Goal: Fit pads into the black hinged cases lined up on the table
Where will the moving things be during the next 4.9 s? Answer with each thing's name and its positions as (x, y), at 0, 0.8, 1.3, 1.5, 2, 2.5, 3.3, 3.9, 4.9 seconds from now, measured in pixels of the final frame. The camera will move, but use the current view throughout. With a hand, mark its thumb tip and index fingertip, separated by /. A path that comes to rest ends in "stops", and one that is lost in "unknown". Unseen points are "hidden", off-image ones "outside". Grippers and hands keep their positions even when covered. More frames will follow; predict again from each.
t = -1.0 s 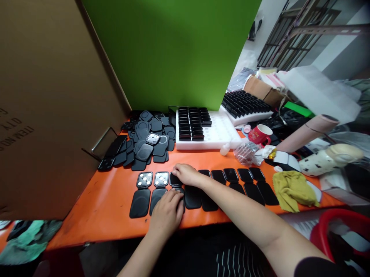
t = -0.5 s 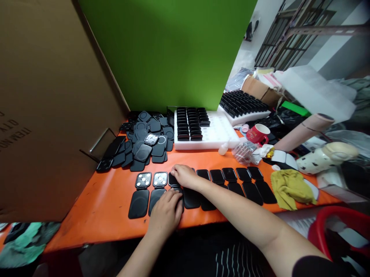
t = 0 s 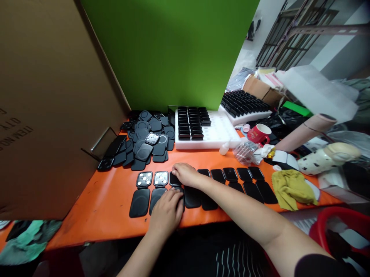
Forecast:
right hand: (174, 171)/(173, 173) (173, 172)/(173, 173) (174, 174)/(173, 169) (184, 167)/(178, 167) (179, 174)/(177, 172) (175, 173)/(175, 173) (171, 174)/(174, 171) (175, 175)/(177, 171) (180, 185)/(176, 182)

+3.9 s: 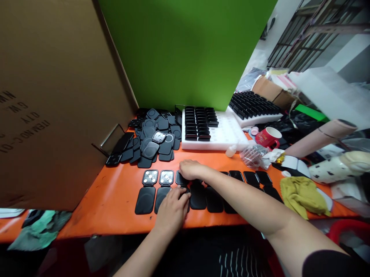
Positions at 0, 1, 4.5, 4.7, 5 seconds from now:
small stack of black pads: hidden hidden outside (300, 199) (210, 153)
right hand: (180, 174)/(182, 171) (186, 185)/(181, 182) outside (309, 203)/(301, 198) (215, 159)/(212, 157)

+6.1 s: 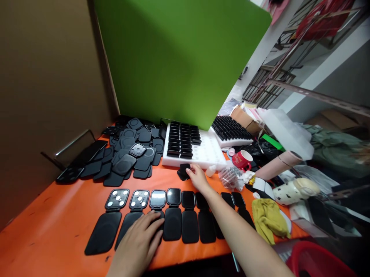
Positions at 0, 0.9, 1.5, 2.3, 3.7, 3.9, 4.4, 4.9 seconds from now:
black square pad: (185, 168) (138, 202) stops
right hand: (187, 168)/(187, 170) (138, 196)/(144, 197) (139, 195)/(143, 196) (140, 194)/(144, 195) (184, 182)/(185, 171) (185, 181)/(187, 172) (189, 172)/(189, 171) (192, 174)/(195, 176)

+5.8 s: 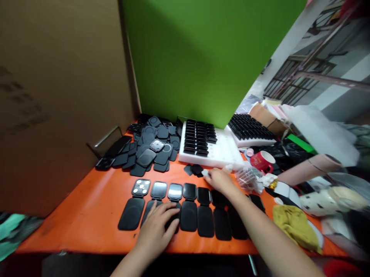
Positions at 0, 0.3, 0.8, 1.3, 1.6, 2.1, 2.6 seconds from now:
black square pad: (205, 173) (203, 168) (141, 187) stops
left hand: (175, 220)/(180, 211) (139, 214)/(142, 204) (138, 213)/(142, 202) (138, 213)/(141, 203) (138, 212)/(142, 202) (138, 213)/(142, 203) (136, 211)/(135, 194)
right hand: (207, 175)/(209, 176) (209, 169)/(207, 170) (146, 178)/(148, 182) (144, 179)/(147, 181) (145, 181)/(148, 181) (147, 178)/(148, 178) (146, 180)/(148, 182)

